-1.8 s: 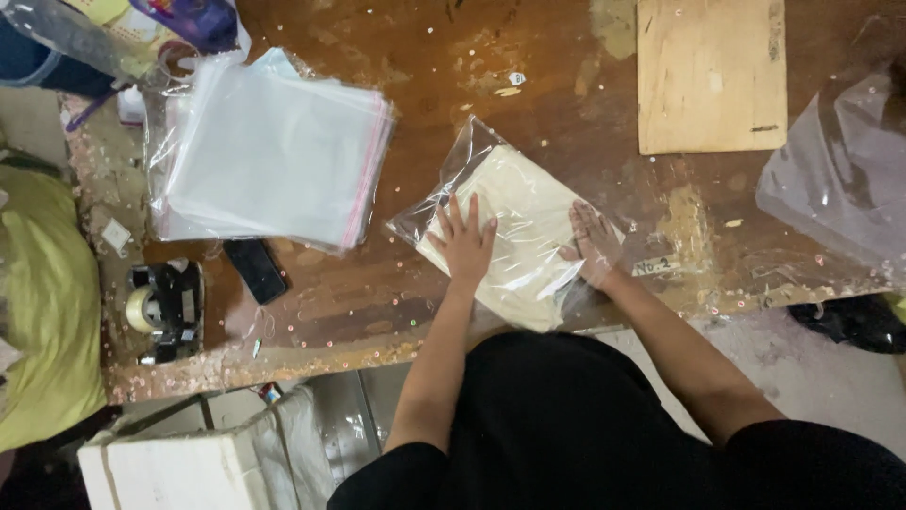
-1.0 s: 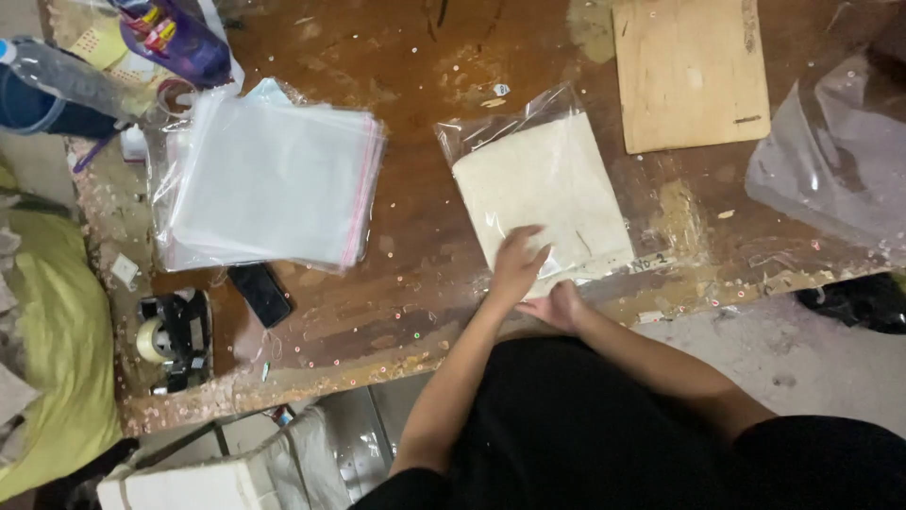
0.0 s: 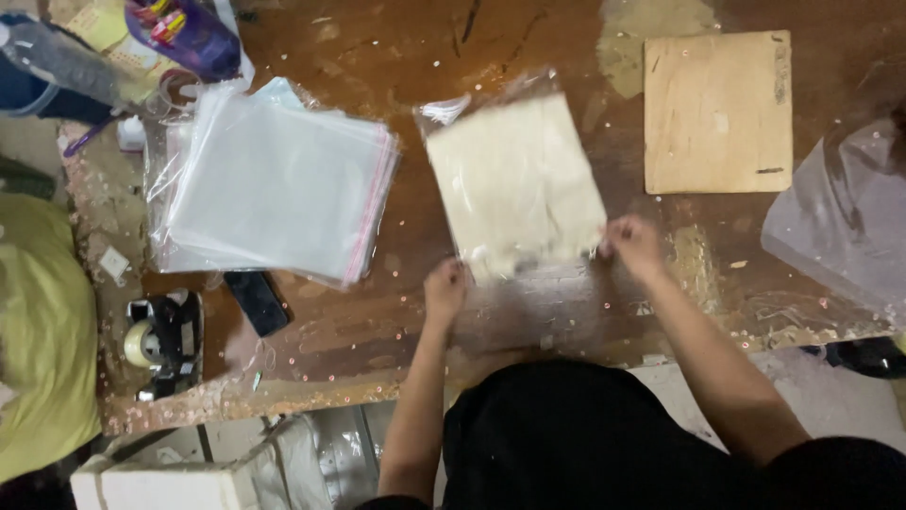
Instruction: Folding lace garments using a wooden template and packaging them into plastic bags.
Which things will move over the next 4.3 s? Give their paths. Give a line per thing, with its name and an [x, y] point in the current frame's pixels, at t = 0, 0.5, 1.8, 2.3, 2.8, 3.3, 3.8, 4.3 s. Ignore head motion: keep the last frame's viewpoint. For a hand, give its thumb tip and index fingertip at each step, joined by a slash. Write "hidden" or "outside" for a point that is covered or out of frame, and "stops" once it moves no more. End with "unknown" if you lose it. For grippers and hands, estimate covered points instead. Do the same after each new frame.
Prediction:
folded cream garment in clear plastic bag: [515, 184] [498, 189] [490, 223] [488, 231] [489, 221] [492, 226] [489, 230] [489, 238]
left hand: [466, 279]/[467, 278] [448, 284]/[447, 279] [443, 316]/[439, 307] [439, 322]/[451, 323] [432, 316]/[437, 315] [443, 322]/[452, 323] [432, 326]/[438, 323] [424, 339]/[429, 315]
right hand: [607, 243]/[607, 242] [591, 253]/[592, 253] [475, 338]/[466, 328] [441, 338]/[449, 344] [598, 294]/[597, 288] [459, 348]/[455, 342] [575, 311]/[579, 305] [607, 310]/[617, 296]

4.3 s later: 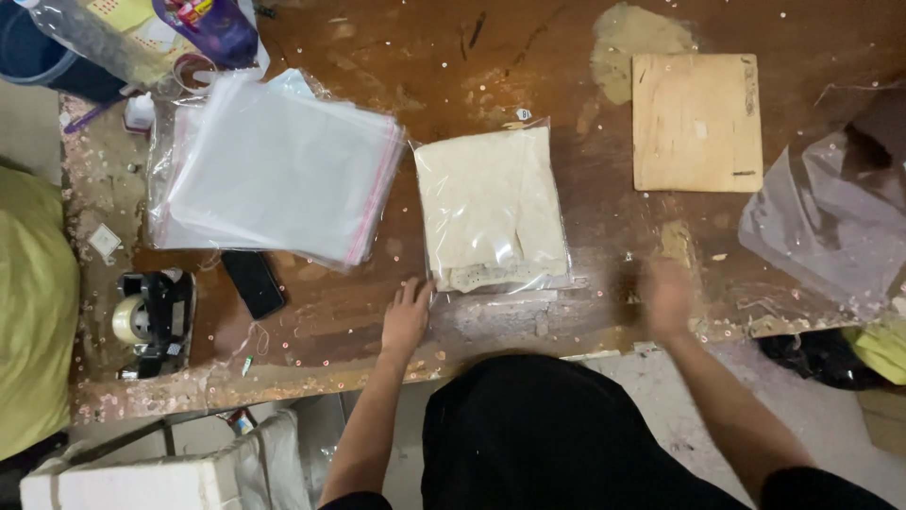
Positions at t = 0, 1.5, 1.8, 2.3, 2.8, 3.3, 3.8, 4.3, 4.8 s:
folded cream garment in clear plastic bag: [491, 213] [540, 194] [525, 224] [552, 86] hidden hidden hidden hidden hidden
left hand: [425, 310]/[431, 286] [563, 274]/[567, 279] [509, 266]/[512, 253] [483, 222]/[486, 214] [496, 263]/[500, 253] [533, 327]/[539, 305] outside outside outside
right hand: [601, 282]/[610, 272] [521, 307]/[530, 294] [509, 329]/[505, 330] [537, 165]/[533, 156] [538, 204]/[528, 211] [582, 345]/[581, 335] outside outside outside

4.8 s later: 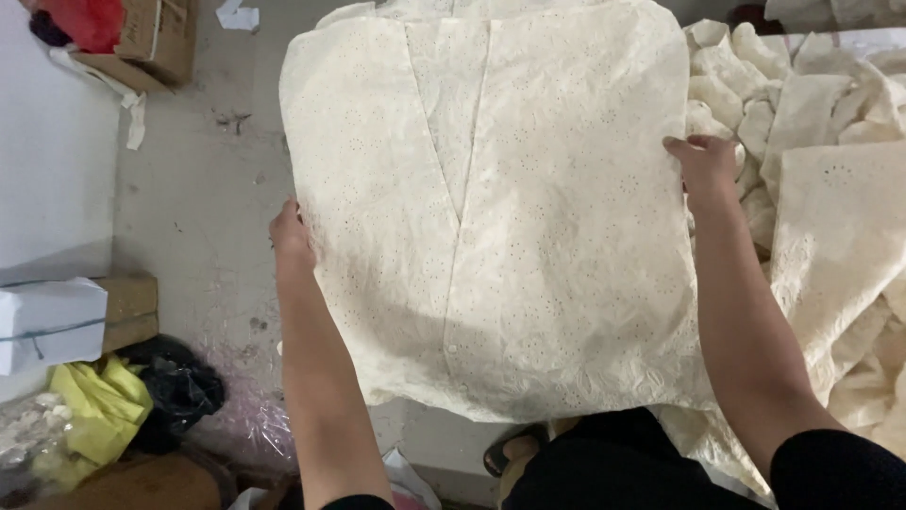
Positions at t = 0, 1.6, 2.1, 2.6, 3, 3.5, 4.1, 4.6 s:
cream lace blouse: [488, 213] outside outside outside outside outside stops
left hand: [298, 206]/[300, 215] outside unknown

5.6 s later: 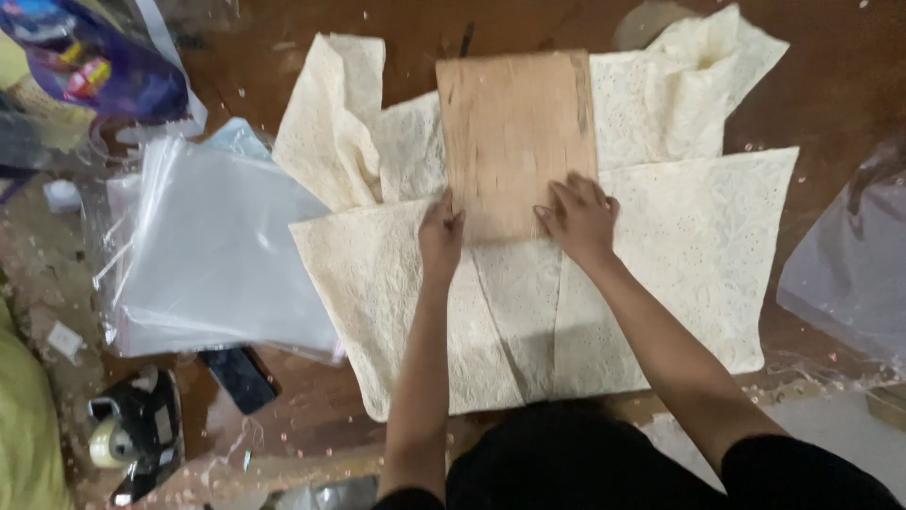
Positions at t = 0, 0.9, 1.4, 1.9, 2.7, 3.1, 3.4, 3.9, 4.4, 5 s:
wooden template board: [518, 147] [431, 123] [425, 123] [413, 121] [401, 120] [400, 122] [409, 122] [423, 143] [494, 151] [507, 105]
left hand: [459, 215]/[446, 192] [450, 237]/[440, 218] [446, 237]/[437, 218] [447, 237]/[438, 219] [445, 235]/[437, 218] [444, 236]/[437, 217] [446, 236]/[439, 217] [449, 239]/[439, 218] [456, 242]/[447, 218] [459, 212]/[446, 192]
right hand: [544, 208]/[551, 184] [469, 44]/[469, 53] [444, 75]/[456, 76] [455, 13]/[469, 37] [440, 75]/[444, 75] [459, 17]/[472, 36] [454, 68]/[464, 74] [549, 97]/[545, 102] [541, 226]/[559, 197] [526, 199]/[536, 167]

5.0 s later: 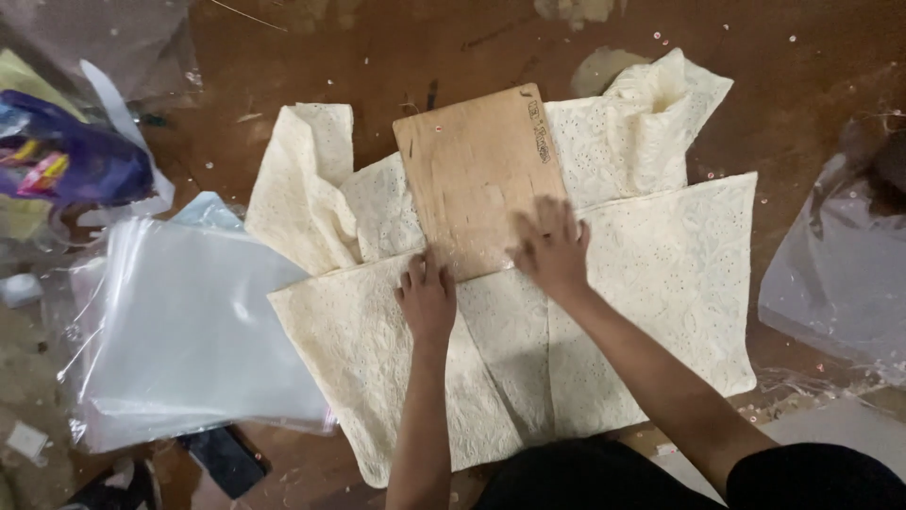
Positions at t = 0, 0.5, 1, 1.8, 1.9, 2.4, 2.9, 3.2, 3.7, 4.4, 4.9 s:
wooden template board: [484, 181] [495, 233] [487, 246] [485, 211] stops
cream lace blouse: [512, 276] [512, 285] [517, 294] [549, 281] [549, 276] [546, 264] [584, 266] [590, 283] [580, 286] [585, 265] [584, 282]
left hand: [444, 268]/[429, 249] [407, 471]/[373, 456] [407, 475]/[372, 466] [535, 448]/[535, 420] [514, 430]/[508, 407] [417, 432]/[399, 403] [523, 405]/[522, 372] [525, 479]/[514, 439] [517, 484]/[521, 464] [566, 428]/[556, 382] [563, 433]/[555, 392]
right hand: [509, 250]/[516, 217] [503, 306]/[500, 263] [499, 313]/[497, 277] [546, 328]/[558, 310] [547, 325]/[567, 307] [319, 270]/[320, 253] [556, 271]/[564, 260] [533, 459]/[547, 423] [568, 445]/[568, 427] [525, 167]/[519, 153] [803, 278]/[785, 267]

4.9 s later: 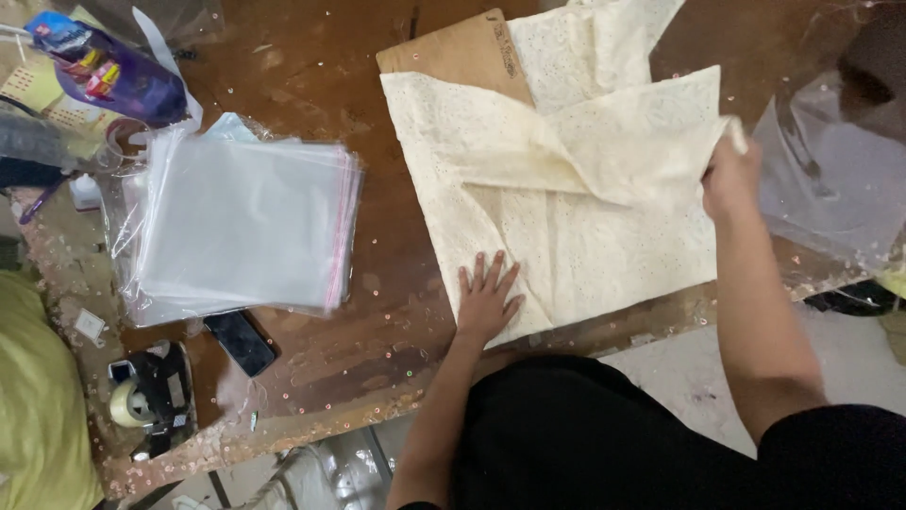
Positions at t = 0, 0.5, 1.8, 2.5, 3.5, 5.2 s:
cream lace blouse: [552, 184] [550, 192] [550, 167] [515, 196] [508, 180] [470, 196]
left hand: [522, 298]/[515, 264] [530, 329]/[521, 293] [661, 247]/[668, 245] [507, 300]/[510, 289] [556, 306]/[548, 313] [391, 264]/[360, 257]
right hand: [723, 125]/[714, 125] [626, 201]/[626, 193] [629, 131]/[640, 117] [427, 205]/[430, 195] [492, 134]/[499, 107] [394, 246]/[384, 219]

